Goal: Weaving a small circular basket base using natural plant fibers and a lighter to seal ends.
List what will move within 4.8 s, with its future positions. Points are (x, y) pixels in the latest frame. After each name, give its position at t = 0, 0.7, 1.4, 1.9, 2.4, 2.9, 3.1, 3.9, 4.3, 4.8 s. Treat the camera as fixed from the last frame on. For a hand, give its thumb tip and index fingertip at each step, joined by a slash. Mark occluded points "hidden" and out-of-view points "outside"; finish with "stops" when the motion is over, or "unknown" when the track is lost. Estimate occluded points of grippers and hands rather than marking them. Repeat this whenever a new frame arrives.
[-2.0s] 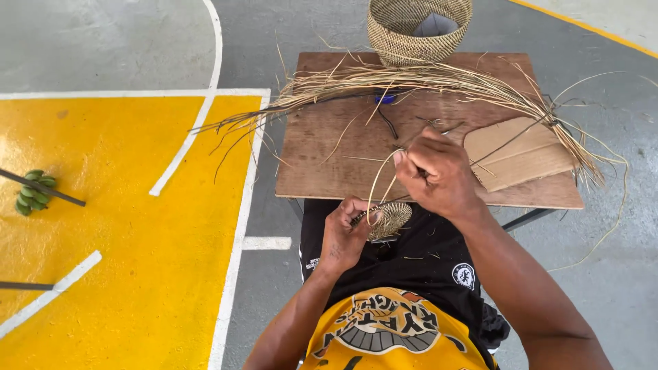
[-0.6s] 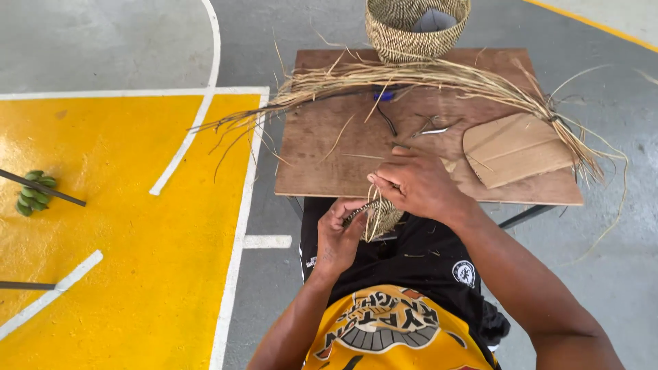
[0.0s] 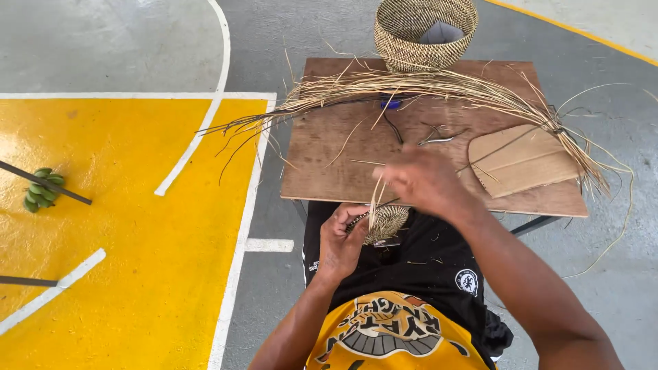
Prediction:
small round woven basket base: (382, 223) (383, 226) (376, 227) (368, 226) (369, 226) (368, 227) (368, 228) (369, 224) (373, 224) (368, 213)
blue-handled awl: hidden hidden hidden (393, 236) (399, 251) (399, 254) (402, 252) (397, 249) (394, 245) (400, 251)
pale weaving fiber strand: (377, 193) (385, 166) (375, 165) (376, 173) (380, 177) (387, 182) (387, 182) (367, 171) (372, 171) (378, 172)
right hand: (383, 177)/(386, 173) (381, 141)/(399, 147) (395, 238)/(391, 203) (391, 229)/(384, 218) (392, 228)/(378, 221) (391, 230)/(378, 225) (391, 230)/(378, 223) (390, 226)/(374, 218) (391, 222)/(377, 213) (397, 226)/(381, 217)

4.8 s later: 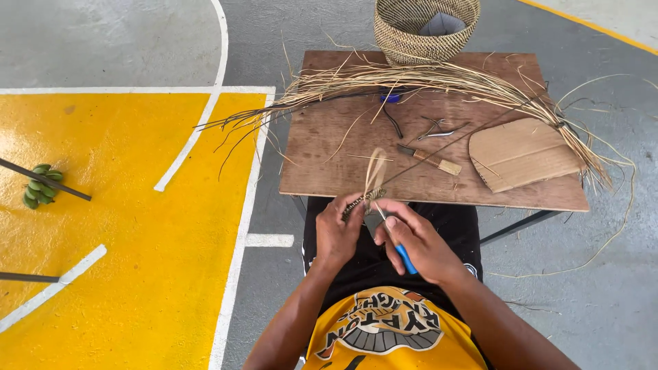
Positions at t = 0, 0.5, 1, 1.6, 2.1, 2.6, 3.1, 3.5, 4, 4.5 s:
small round woven basket base: (366, 206) (373, 227) (373, 227) (374, 227) (377, 230) (376, 227) (377, 223) (371, 222) (380, 224) (374, 224)
blue-handled awl: (397, 244) (407, 237) (418, 231) hidden hidden hidden hidden hidden hidden hidden
pale weaving fiber strand: (376, 164) (392, 157) (408, 114) (413, 143) (419, 152) (414, 165) (405, 166) (416, 264) (423, 241) (385, 178)
left hand: (362, 206)/(360, 195) (370, 213)/(370, 201) (369, 211)/(370, 197) (369, 212)/(371, 198) (371, 215)/(376, 200) (372, 218)/(378, 201) (372, 220)/(372, 198) (370, 222)/(367, 213) (372, 221)/(370, 214) (363, 210)/(361, 207)
right hand: (394, 218)/(378, 209) (412, 140)/(404, 133) (395, 192)/(399, 172) (386, 214)/(384, 204) (384, 215)/(381, 207) (384, 217)/(383, 208) (403, 204)/(396, 195) (380, 212)/(380, 210) (395, 186)/(388, 178) (392, 175)/(391, 165)

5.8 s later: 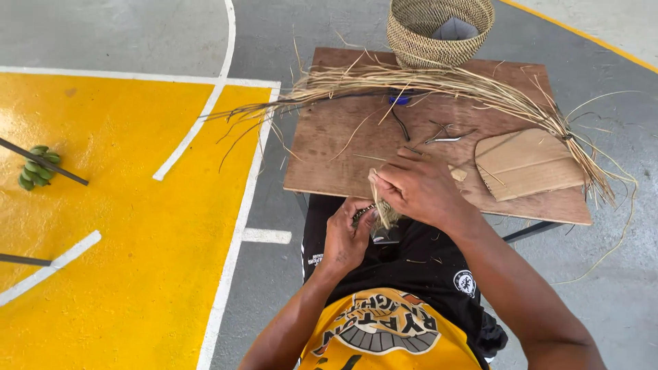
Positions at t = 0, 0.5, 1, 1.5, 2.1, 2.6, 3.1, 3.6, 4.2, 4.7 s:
pale weaving fiber strand: (375, 190) (378, 218) (379, 198) (380, 189) (401, 141) (403, 159) (405, 159) (398, 166) (386, 196) (390, 181)
left hand: (374, 210)/(371, 205) (373, 214)/(372, 200) (378, 211)/(375, 205) (379, 208)/(377, 203) (380, 202)/(380, 198) (383, 204)/(378, 198) (386, 206)/(383, 197) (385, 205)/(382, 195) (380, 208)/(380, 203) (378, 211)/(378, 205)
right hand: (375, 182)/(386, 181) (371, 201)/(382, 198) (383, 178)/(394, 180) (386, 176)/(409, 182) (411, 192)/(414, 180) (395, 206)/(398, 196) (398, 202)/(400, 189) (392, 207)/(395, 202) (385, 182)/(398, 184) (384, 188)/(392, 189)

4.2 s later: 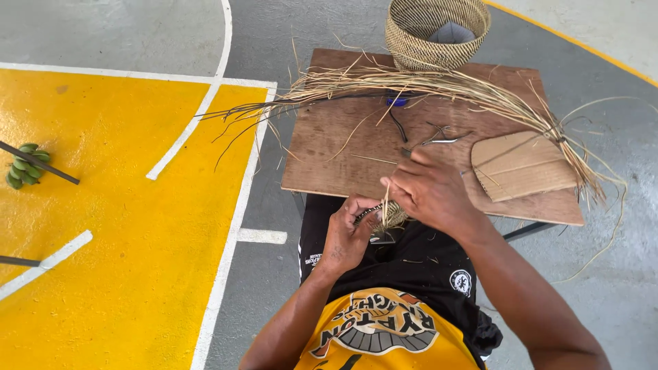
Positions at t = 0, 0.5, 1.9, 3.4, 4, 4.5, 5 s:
small round woven basket base: (383, 216) (384, 220) (377, 222) (373, 215) (376, 213) (368, 214) (375, 217)
pale weaving fiber strand: (386, 200) (390, 186) (419, 214) (360, 197) (373, 194) (350, 164) (373, 193)
left hand: (379, 213)/(380, 208) (378, 215)/(378, 210) (368, 220)/(371, 210) (366, 215)/(356, 211) (366, 216)/(364, 209) (359, 204)/(355, 205) (373, 216)/(371, 209)
right hand: (385, 187)/(398, 189) (384, 193)/(392, 194) (388, 211)/(382, 206) (389, 208)/(400, 198) (401, 202)/(409, 191) (397, 210)/(399, 201) (403, 195)/(403, 185)

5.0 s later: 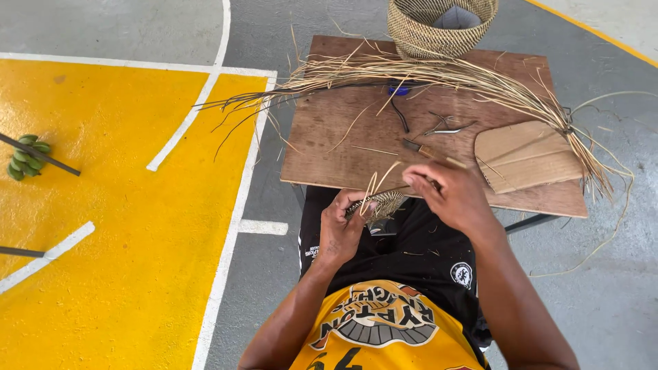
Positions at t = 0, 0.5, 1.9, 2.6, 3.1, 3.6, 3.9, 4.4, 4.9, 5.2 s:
pale weaving fiber strand: (374, 182) (406, 151) (413, 114) (423, 124) (415, 146) (409, 220) (407, 265) (382, 197) (402, 163) (375, 201)
left hand: (374, 205)/(372, 198) (378, 206)/(375, 199) (372, 198)/(376, 187) (378, 200)/(379, 186) (376, 199)/(379, 183) (374, 204)/(377, 191) (374, 213)/(379, 196) (372, 208)/(376, 194) (370, 206)/(373, 192) (368, 203)/(372, 191)
right hand: (405, 183)/(405, 173) (437, 104)/(447, 120) (405, 176)/(410, 158) (398, 182)/(400, 173) (382, 198)/(384, 190) (400, 185)/(395, 176) (389, 197)/(386, 194) (417, 143)/(418, 139) (419, 128)/(434, 145) (382, 179)/(383, 169)

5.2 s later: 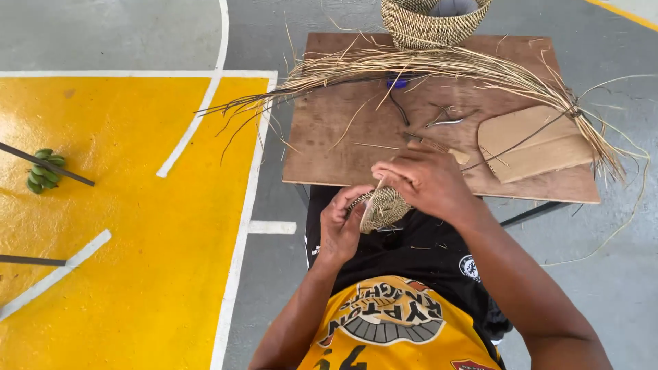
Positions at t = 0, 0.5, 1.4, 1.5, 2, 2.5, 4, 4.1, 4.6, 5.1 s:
pale weaving fiber strand: (372, 200) (390, 151) (408, 123) (410, 124) (409, 136) (397, 170) (376, 201) (378, 196) (374, 177) (387, 145)
left hand: (367, 202)/(370, 191) (370, 203)/(372, 189) (372, 199)/(379, 182) (373, 199)/(380, 182) (373, 199)/(379, 184) (370, 202)/(376, 189) (372, 207)/(372, 199) (370, 210)/(371, 201) (374, 208)/(372, 202) (367, 204)/(366, 197)
right hand: (377, 179)/(378, 169) (392, 112)/(413, 127) (391, 184)/(389, 173) (390, 184)/(387, 174) (386, 189)/(386, 178) (390, 200)/(386, 192) (375, 185)/(376, 178) (378, 170)/(394, 174) (378, 173)/(402, 181) (399, 112)/(412, 120)

